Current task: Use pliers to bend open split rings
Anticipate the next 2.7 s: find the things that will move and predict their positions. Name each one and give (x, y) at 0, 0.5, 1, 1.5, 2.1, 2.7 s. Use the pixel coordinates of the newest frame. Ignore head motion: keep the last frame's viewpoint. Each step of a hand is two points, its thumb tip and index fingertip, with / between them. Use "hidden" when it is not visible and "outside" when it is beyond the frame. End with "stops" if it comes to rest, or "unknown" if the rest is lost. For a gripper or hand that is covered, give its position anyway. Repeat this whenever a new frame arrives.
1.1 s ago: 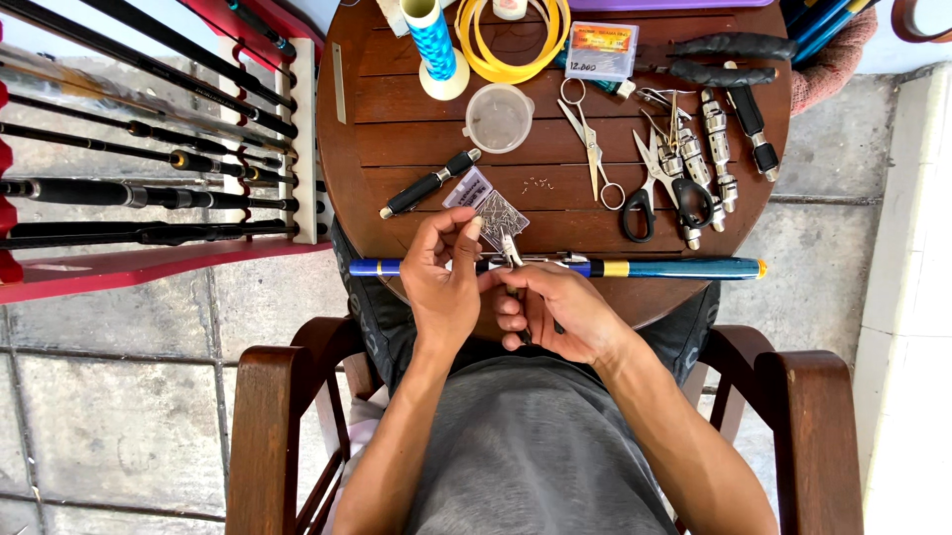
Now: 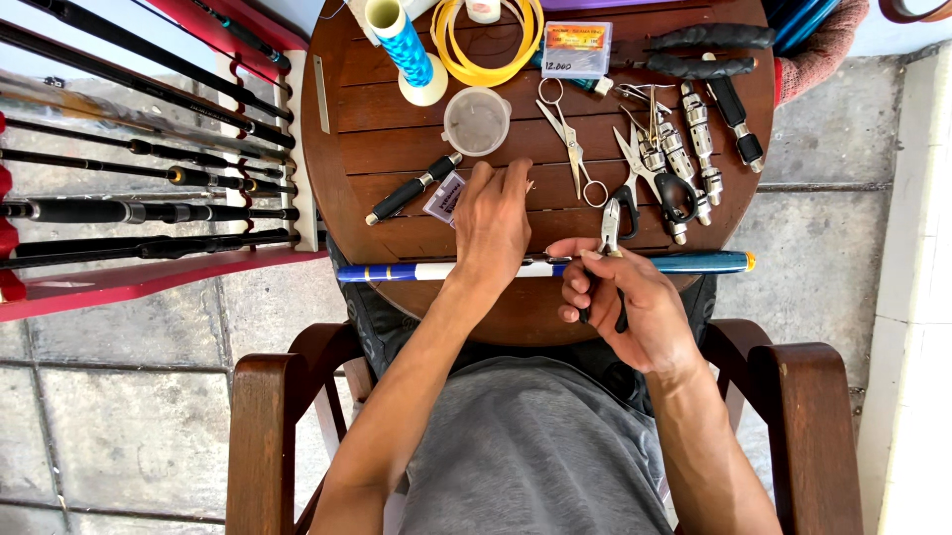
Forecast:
small black-handled pliers: (605, 259) (596, 262) (580, 266) (583, 266) (569, 265) (558, 265)
left hand: (519, 186)/(528, 169) (498, 200)/(510, 177) (479, 226)/(485, 198) (481, 220)/(493, 194) (473, 226)/(472, 204) (472, 234)/(470, 207)
right hand: (588, 257)/(555, 249) (577, 260)/(545, 253) (561, 269)/(532, 262) (563, 266)/(535, 260) (550, 264)/(524, 262) (538, 266)/(513, 261)

